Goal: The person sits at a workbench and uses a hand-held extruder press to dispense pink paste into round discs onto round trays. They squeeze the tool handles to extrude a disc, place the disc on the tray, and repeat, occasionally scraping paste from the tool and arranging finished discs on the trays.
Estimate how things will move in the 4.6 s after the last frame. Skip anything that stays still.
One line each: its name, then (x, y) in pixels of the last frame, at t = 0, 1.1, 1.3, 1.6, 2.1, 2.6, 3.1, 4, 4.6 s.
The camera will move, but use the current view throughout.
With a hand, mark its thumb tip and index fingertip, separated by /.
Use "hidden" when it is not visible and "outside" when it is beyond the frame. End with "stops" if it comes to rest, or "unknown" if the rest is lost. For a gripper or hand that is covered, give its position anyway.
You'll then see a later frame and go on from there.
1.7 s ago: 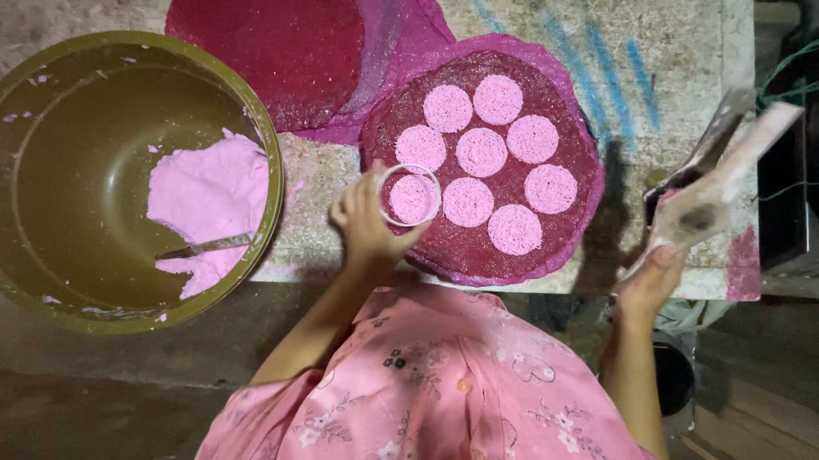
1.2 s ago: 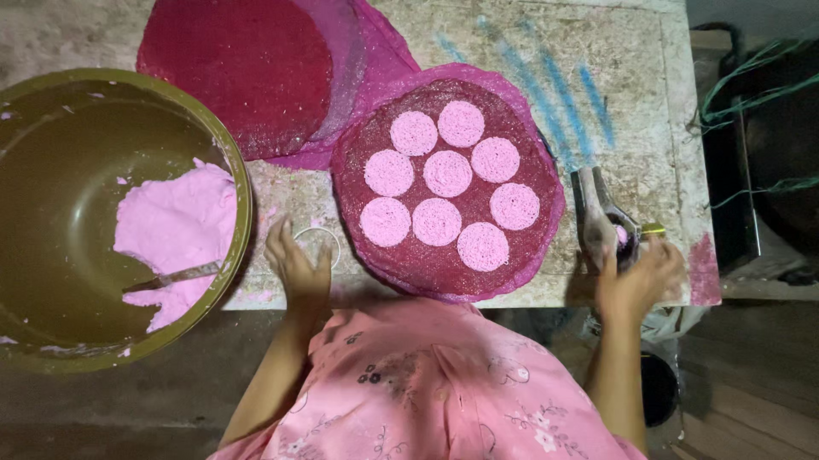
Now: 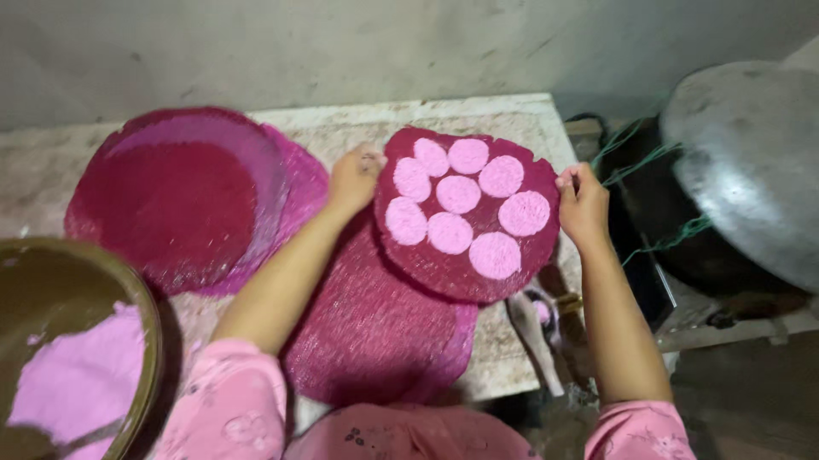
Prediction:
white plastic ring mold: (237, 383) (237, 383) (237, 383) (237, 383) (238, 360) (294, 339) stops
hand-held extruder press with brass nozzle: (534, 319) (537, 313) (543, 305) (537, 296) (487, 294) (364, 307) (288, 313) (298, 309) (314, 286)
red mesh mat with nine pink discs: (463, 208) (500, 162) stops
stack of round red and magenta mesh mats: (377, 319) (365, 280) (379, 268) (367, 269) stops
left hand: (380, 156)/(384, 151) (321, 354)/(316, 341) (334, 324)/(318, 301) (297, 335)/(264, 319) (241, 397)/(237, 392) (230, 293)/(276, 262) (167, 271)/(207, 281) (195, 265)/(226, 277) (218, 244)/(247, 255)
right hand: (560, 172)/(564, 173) (531, 353)/(567, 335) (532, 343)/(558, 328) (523, 342)/(532, 326) (502, 339)/(487, 302) (428, 332)/(409, 344) (337, 303)/(379, 336) (336, 306)/(370, 329) (346, 285)/(369, 289)

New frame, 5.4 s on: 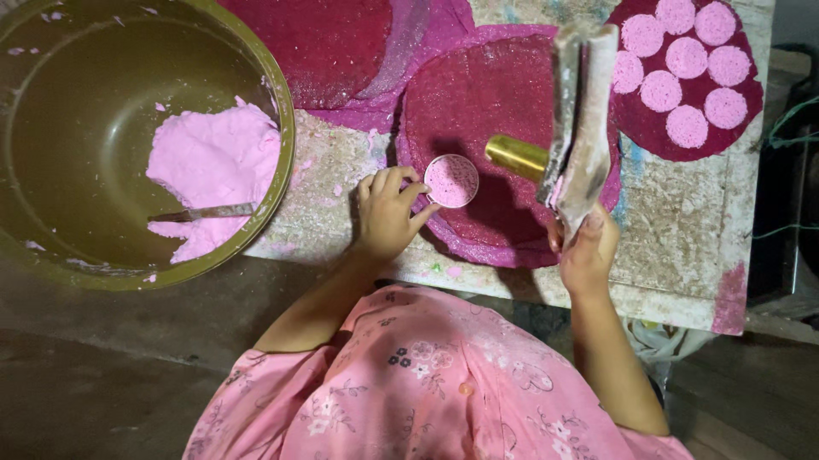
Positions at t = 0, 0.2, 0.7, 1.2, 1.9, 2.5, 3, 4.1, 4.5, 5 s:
white plastic ring mold: (450, 180) (449, 181) (453, 182) (452, 182) (473, 115) (464, 103) stops
hand-held extruder press with brass nozzle: (573, 172) (585, 185) (629, 215) (645, 215) (649, 193) (307, 233) (182, 265) (153, 142) (64, 144) (97, 146)
left hand: (437, 207)/(426, 190) (435, 207)/(430, 203) (429, 177)/(435, 173) (458, 216)/(440, 137) (501, 161)/(482, 50) (303, 268)/(330, 194) (166, 246)/(187, 227) (167, 203)/(165, 189) (140, 201)/(137, 178) (129, 193)/(126, 168)
right hand: (601, 218)/(560, 198) (610, 235)/(566, 215) (647, 254)/(596, 242) (661, 258)/(612, 239) (646, 241)/(600, 228) (364, 265)/(386, 199) (193, 268)/(229, 250) (123, 120)/(50, 110) (87, 135)/(40, 110) (157, 71)/(157, 62)

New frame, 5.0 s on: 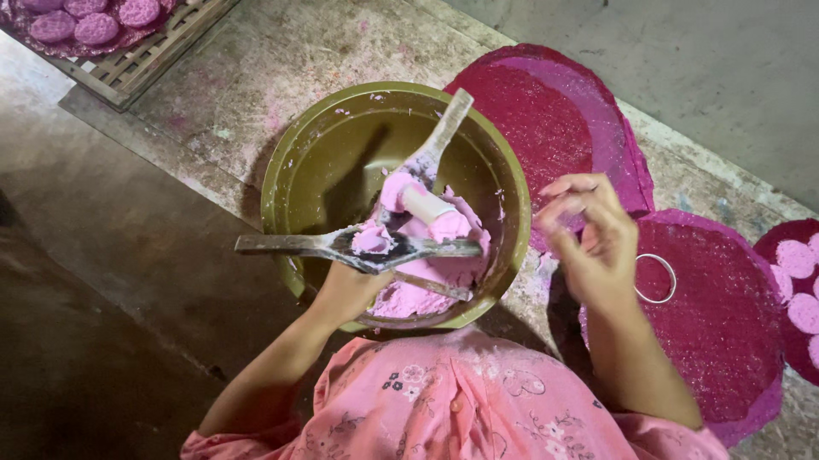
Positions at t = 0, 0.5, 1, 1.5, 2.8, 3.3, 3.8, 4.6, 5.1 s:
hand-held extruder press with brass nozzle: (388, 224) (369, 232) (370, 228) (378, 239) (306, 236) (322, 229) (381, 241) (335, 177) (332, 163)
metal knife: (429, 285) (429, 285) (429, 285) (429, 285) (437, 307) (482, 300) (450, 283) (385, 245) (390, 247)
left hand: (392, 269)/(398, 248) (379, 271)/(382, 256) (380, 269)/(380, 250) (400, 257)/(366, 218) (330, 239)/(286, 207) (333, 238)/(297, 203) (390, 266)/(377, 226) (350, 205)/(316, 158) (345, 196)/(318, 142)
right hand: (542, 224)/(543, 217) (584, 244)/(579, 242) (564, 244)/(571, 227) (455, 251)/(469, 222) (470, 313)/(447, 291) (522, 313)/(509, 309) (442, 283)/(416, 255) (412, 271)/(396, 228) (419, 269)/(407, 236)

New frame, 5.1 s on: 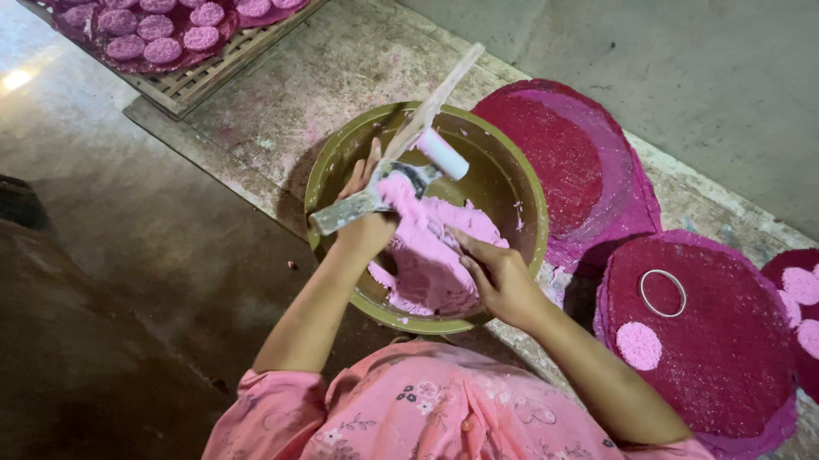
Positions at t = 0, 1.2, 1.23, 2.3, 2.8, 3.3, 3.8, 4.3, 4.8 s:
white plastic ring mold: (663, 293) (663, 293) (663, 293) (663, 293) (663, 293) (663, 293) (663, 293) (660, 320) (774, 313)
hand-held extruder press with brass nozzle: (399, 169) (400, 216) (408, 219) (364, 174) (541, 258) (656, 385) (740, 362) outside outside
stack of round red and magenta mesh mats: (697, 342) (697, 342) (697, 342) (697, 342) (697, 342) (697, 342) (697, 342) (697, 342) (696, 322)
metal knife: (448, 238) (486, 230) (480, 232) (418, 239) (408, 283) stops
left hand: (406, 198)/(391, 151) (409, 231)/(408, 198) (410, 233)/(410, 197) (378, 201)/(348, 157) (506, 307)/(522, 283) (631, 399)/(637, 365) (632, 303)/(643, 263) (555, 328)/(589, 298) (556, 333)/(569, 305)
right hand: (469, 259)/(459, 232) (527, 258)/(508, 238) (515, 255)/(500, 238) (438, 257)/(421, 232) (635, 228)/(597, 166) (689, 421)/(724, 416) outside/(702, 391) outside/(760, 422) outside

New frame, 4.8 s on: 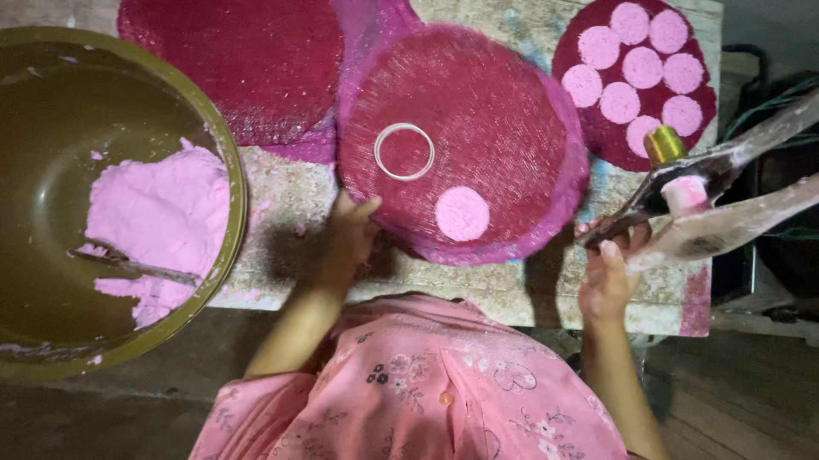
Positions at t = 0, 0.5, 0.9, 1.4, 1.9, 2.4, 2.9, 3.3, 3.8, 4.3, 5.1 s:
white plastic ring mold: (404, 151) (404, 151) (404, 151) (416, 194) (423, 198) (423, 198) (423, 198) (423, 198) (423, 198) (423, 198) (411, 139)
hand-held extruder press with brass nozzle: (687, 202) (626, 174) (691, 202) (667, 190) (478, 241) (451, 171) (466, 162) (443, 174) (457, 160) (491, 144) (536, 135)
stack of round red and magenta mesh mats: (461, 144) (454, 107) (464, 165) (466, 155) stops
left hand: (382, 207)/(378, 174) (351, 187)/(345, 139) (377, 213)/(352, 181) (411, 223)/(409, 221) (327, 132)/(405, 89) (313, 101)/(333, 102) (349, 87)/(364, 93) (319, 92)/(339, 99) (339, 83)/(359, 87) (404, 168)/(404, 136) (438, 148)/(406, 79)
right hand: (603, 248)/(628, 213) (553, 191)/(548, 171) (608, 227)/(645, 207) (580, 232)/(619, 199) (542, 240)/(502, 261) (498, 180)/(506, 233) (502, 174)/(516, 201) (481, 184)/(496, 230) (495, 169)/(510, 213) (538, 177)/(507, 185) (581, 160)/(529, 175)

